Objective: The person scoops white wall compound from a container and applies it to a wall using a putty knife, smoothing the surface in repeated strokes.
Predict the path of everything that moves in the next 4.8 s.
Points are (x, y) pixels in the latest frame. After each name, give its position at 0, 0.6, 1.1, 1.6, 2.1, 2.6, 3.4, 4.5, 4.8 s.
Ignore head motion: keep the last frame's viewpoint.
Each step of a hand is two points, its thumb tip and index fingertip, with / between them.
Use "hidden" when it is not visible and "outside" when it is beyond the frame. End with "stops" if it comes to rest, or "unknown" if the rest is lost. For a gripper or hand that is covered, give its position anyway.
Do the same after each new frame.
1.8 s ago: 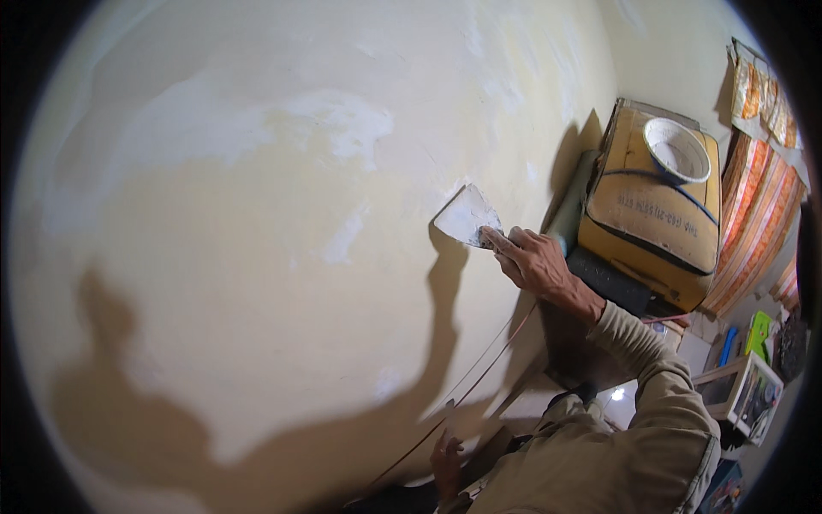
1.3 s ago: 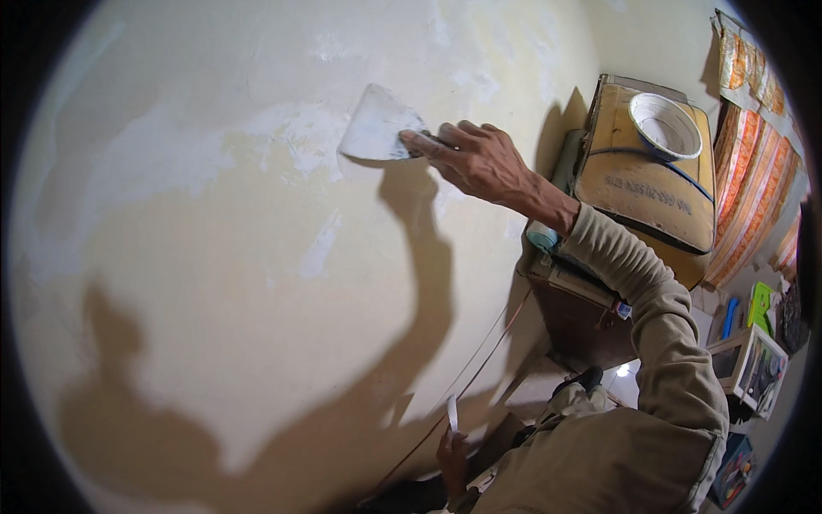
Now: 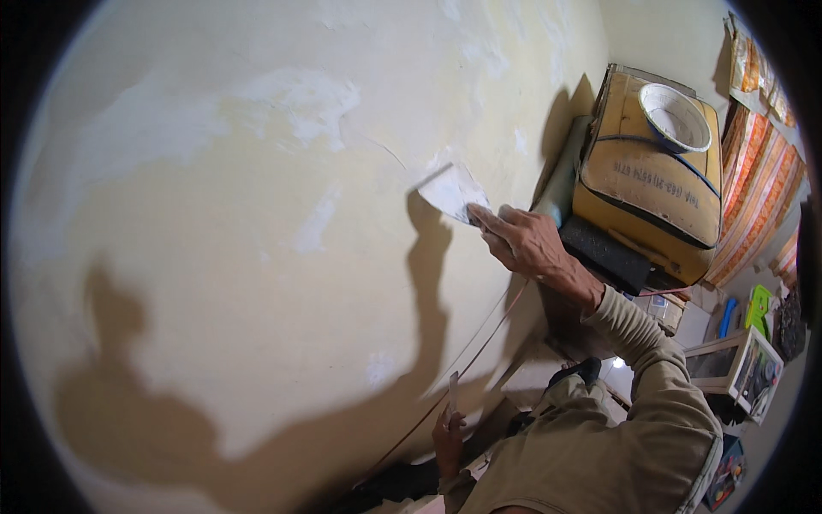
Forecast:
wide putty knife: (465, 200) (450, 188) (488, 322) (514, 33) (499, 130) (487, 86) (490, 144) (457, 185) (403, 184)
narrow putty knife: (451, 401) (452, 404) (457, 369) (436, 365) (443, 381) (454, 386) (462, 392) (459, 392) (465, 395)
left hand: (456, 415)/(458, 411) (459, 418)/(460, 413) (450, 374)/(463, 382) (433, 376)/(446, 384) (445, 396)/(456, 399) (457, 399)/(469, 404) (464, 408)/(477, 411) stops
right hand: (490, 237)/(474, 205) (481, 217)/(456, 192) (537, 315)/(505, 307) (514, 39)/(509, 24) (519, 162)/(506, 131) (482, 98)/(483, 89) (489, 160)/(483, 148) (457, 206)/(454, 178) (409, 212)/(407, 181)

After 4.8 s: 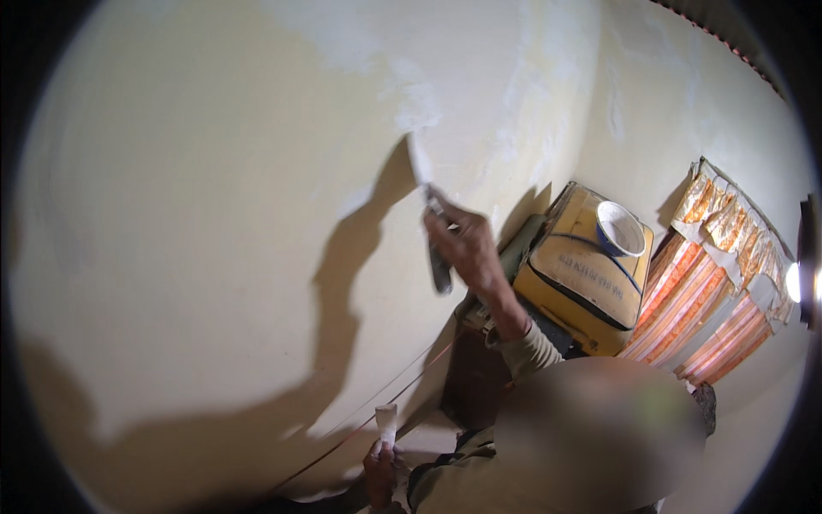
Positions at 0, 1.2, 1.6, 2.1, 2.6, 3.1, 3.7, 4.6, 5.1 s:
wide putty knife: (429, 199) (462, 197) (455, 274) (504, 84) (522, 69) (518, 20) (509, 118) (503, 303) (481, 291)
narrow putty knife: (387, 429) (377, 428) (393, 401) (379, 400) (374, 411) (403, 392) (417, 390) (438, 306) (446, 332)
left hand: (387, 445)/(394, 449) (379, 443)/(388, 449) (393, 417)/(402, 424) (383, 415)/(391, 423) (371, 421)/(378, 420) (404, 405)/(408, 407) (418, 405)/(425, 410) (423, 336)/(435, 301) (441, 334)/(455, 332)
right hand: (429, 221)/(428, 200) (458, 216)/(454, 206) (469, 280)/(447, 255) (525, 107)/(518, 82) (540, 90)/(531, 69) (529, 40)/(519, 23) (518, 144)/(516, 114) (538, 302)/(514, 311) (518, 298)/(500, 282)

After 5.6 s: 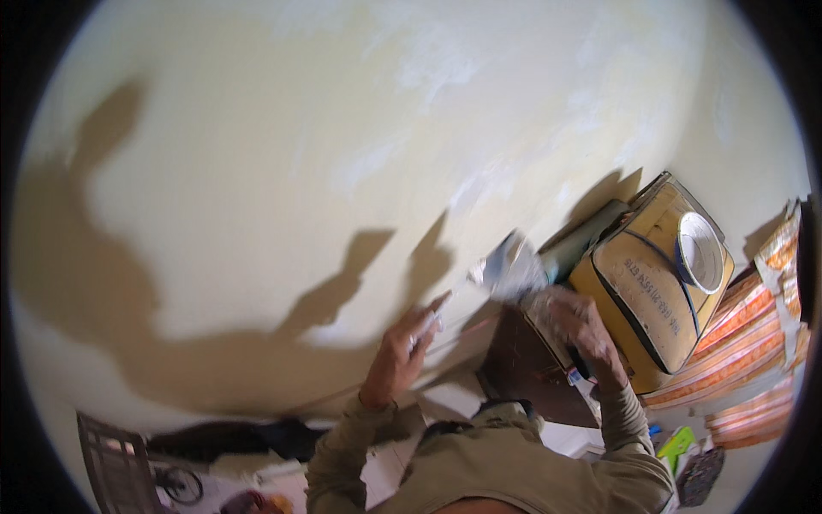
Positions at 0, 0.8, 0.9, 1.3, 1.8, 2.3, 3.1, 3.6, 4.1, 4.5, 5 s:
wide putty knife: (520, 276) (573, 21) (555, 7) (605, 39) outside (567, 28) (604, 4) (576, 17) (569, 9) (610, 35) (601, 46)
narrow putty knife: (428, 319) (422, 337) (413, 342) (400, 356) (410, 360) (417, 365) (417, 369) (420, 366) (415, 370) (417, 367) (408, 371)
left hand: (433, 329)/(441, 318) (407, 360)/(411, 341) (403, 364)/(401, 348) (393, 378)/(388, 364) (405, 378)/(405, 366) (407, 388)/(407, 380) (407, 398)/(405, 384) (411, 394)/(407, 378) (408, 395)/(404, 380) (411, 394)/(412, 381) (403, 393)/(406, 392)
right hand: (544, 314)/(534, 304) (594, 61)/(590, 22) (589, 43)/(576, 8) (622, 70)/(617, 40) (612, 3)/outside (579, 65)/(572, 32) (614, 33)/(609, 13) (607, 59)/(595, 26) (606, 40)/(584, 13) (631, 67)/(620, 42) (632, 72)/(619, 48)

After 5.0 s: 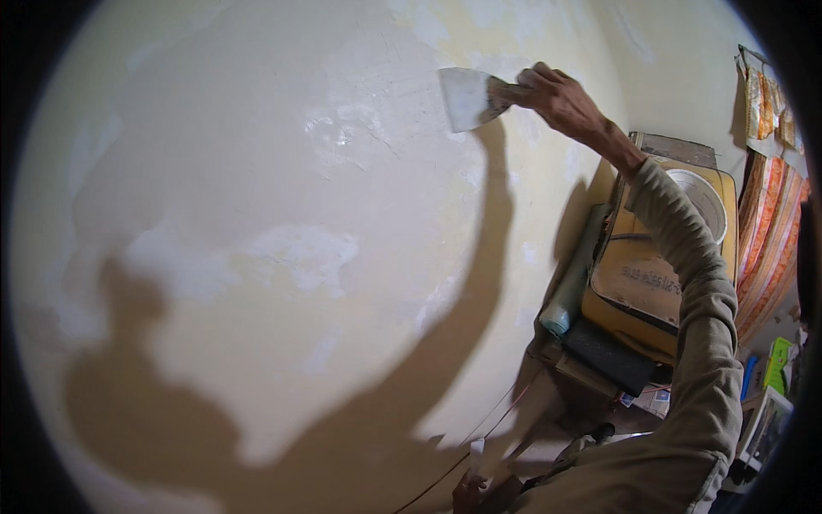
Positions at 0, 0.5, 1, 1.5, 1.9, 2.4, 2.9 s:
wide putty knife: (480, 98) (449, 123) (415, 54) (453, 28) (414, 85) (425, 70) (469, 201)
narrow putty knife: (475, 457) (468, 453) (474, 442) (476, 456) (479, 450) (476, 460) (454, 442)
left hand: (475, 477)/(480, 475) (469, 476)/(471, 471) (472, 462)/(472, 455) (472, 465)/(468, 456) (476, 466)/(473, 457) (476, 470)/(479, 465) (453, 462)/(468, 461)
right hand: (524, 99)/(496, 87) (502, 120)/(469, 109) (469, 58)/(429, 48) (479, 55)/(461, 27) (419, 106)/(423, 79) (438, 76)/(439, 68) (537, 246)/(512, 217)

